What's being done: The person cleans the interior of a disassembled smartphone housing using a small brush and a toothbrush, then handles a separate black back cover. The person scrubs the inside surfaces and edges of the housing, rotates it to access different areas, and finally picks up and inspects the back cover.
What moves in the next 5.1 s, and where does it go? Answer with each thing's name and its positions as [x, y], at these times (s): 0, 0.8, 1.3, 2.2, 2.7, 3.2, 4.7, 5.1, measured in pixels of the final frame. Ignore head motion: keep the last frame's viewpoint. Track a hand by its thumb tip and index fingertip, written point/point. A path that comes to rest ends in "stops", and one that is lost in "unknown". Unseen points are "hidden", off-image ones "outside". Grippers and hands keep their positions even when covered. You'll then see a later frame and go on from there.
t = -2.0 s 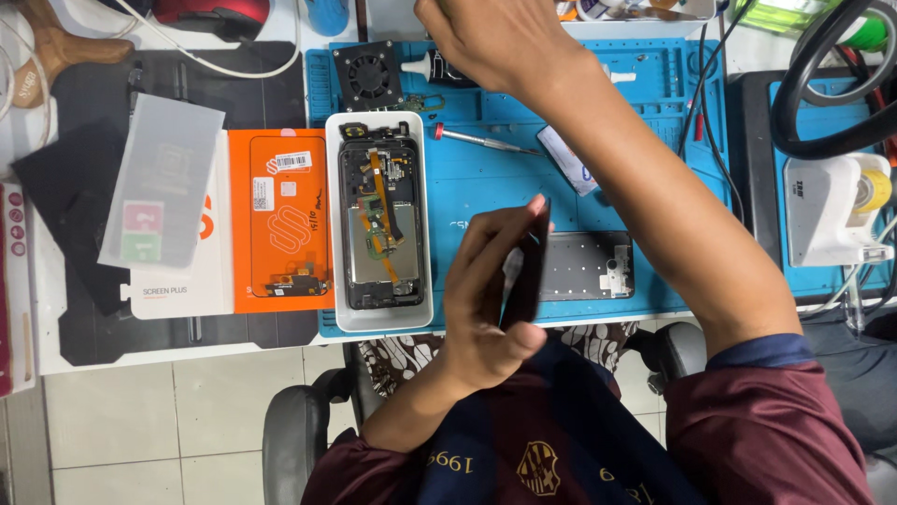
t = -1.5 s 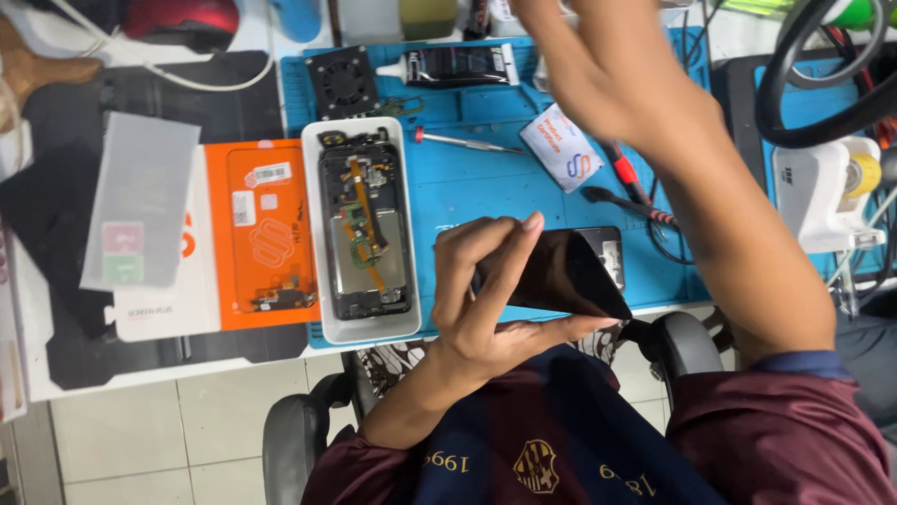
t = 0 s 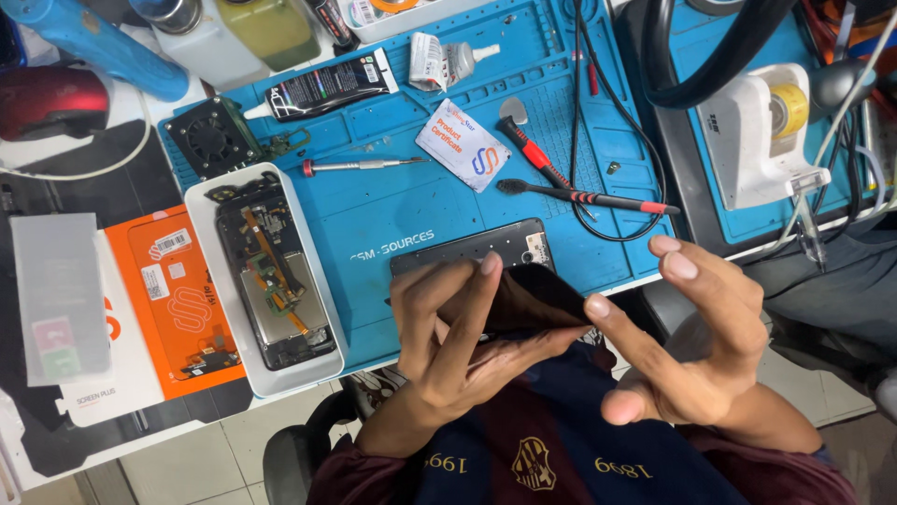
black phone display panel: [530, 302] [526, 340] [511, 360] [505, 359] [507, 357] [507, 354] [522, 396] [524, 395]
left hand: [577, 331]/[491, 265] [574, 415]/[527, 273] [532, 439]/[535, 290] [468, 344]/[571, 331] [462, 338]/[566, 343] [454, 352]/[569, 328] [558, 478]/[524, 325] [554, 476]/[526, 324]
right hand: [600, 419]/[595, 302] [628, 490]/[590, 353] outside/[571, 377] [583, 331]/[562, 302] [584, 312]/[565, 292] [590, 310]/[586, 288] [603, 393]/[600, 369] [599, 393]/[604, 369]

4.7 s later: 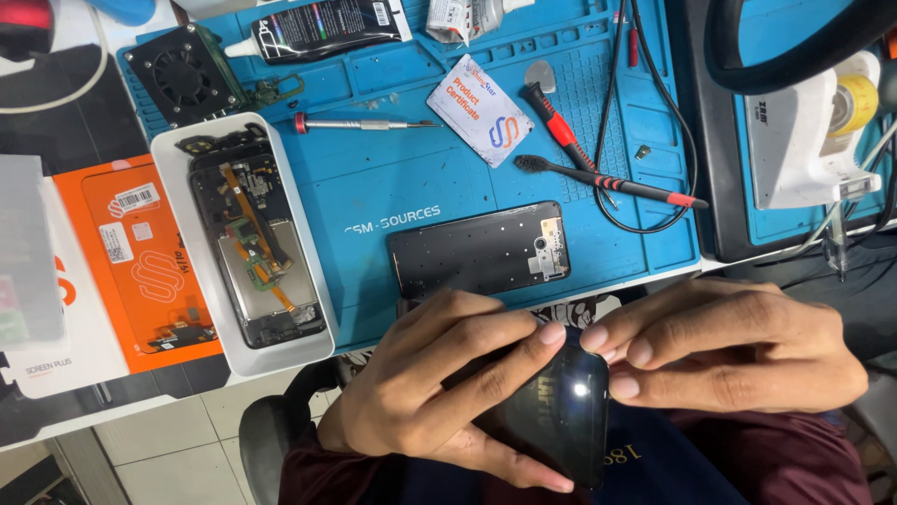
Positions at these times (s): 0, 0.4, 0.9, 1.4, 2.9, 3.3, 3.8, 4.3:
black phone display panel: [540, 400] [542, 399] [542, 400] [543, 399] [531, 375] [529, 372] [524, 358] [511, 331]
left hand: [571, 485]/[553, 327] [565, 482]/[554, 325] [572, 481]/[558, 323] [567, 482]/[559, 323] [558, 463]/[550, 302] [555, 461]/[550, 301] [553, 447]/[546, 291] [545, 407]/[532, 262]
right hand: [629, 403]/[632, 380] [626, 404]/[636, 380] [645, 412]/[636, 395] [619, 395]/[638, 387] [636, 436]/[603, 412] [654, 435]/[616, 401] [622, 411]/[599, 378] [594, 339]/[589, 321]

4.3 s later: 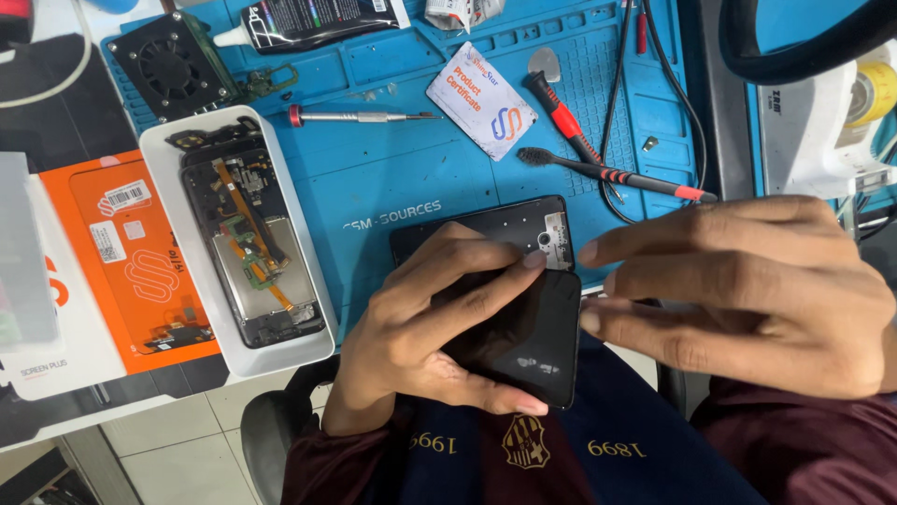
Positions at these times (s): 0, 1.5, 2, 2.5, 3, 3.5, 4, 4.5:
black phone display panel: [514, 332] [542, 370] [542, 373] stops
left hand: [549, 409]/[536, 262] [553, 439]/[552, 304] [553, 439]/[547, 307] [553, 443]/[548, 308] [552, 443]/[550, 305] [550, 449]/[550, 308] stops
right hand: [601, 344]/[596, 327] [645, 381]/[631, 351] [636, 391]/[616, 364] [630, 394]/[611, 363] [625, 397]/[614, 368] [617, 399]/[616, 380] [622, 397]/[614, 385] [627, 379]/[604, 376]

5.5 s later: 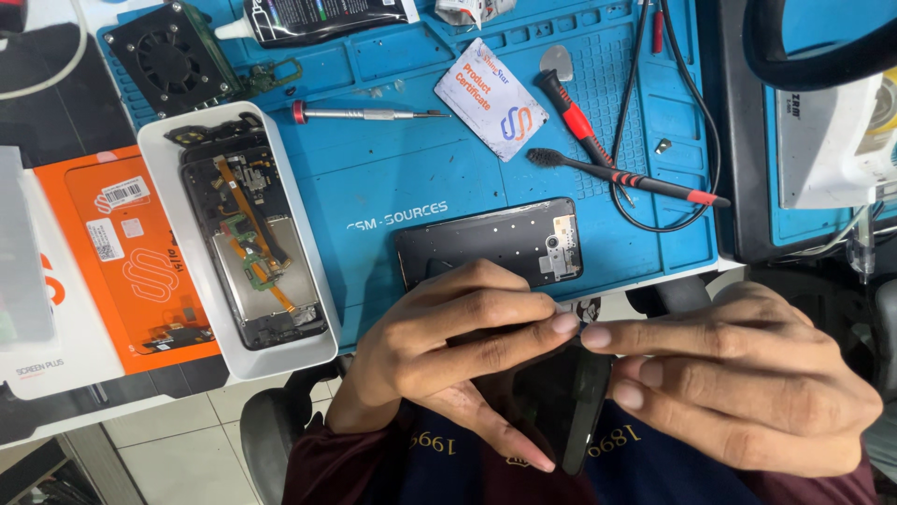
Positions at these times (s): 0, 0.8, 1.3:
right hand: [608, 383]/[635, 386] [599, 375]/[628, 387] [590, 408]/[611, 404]

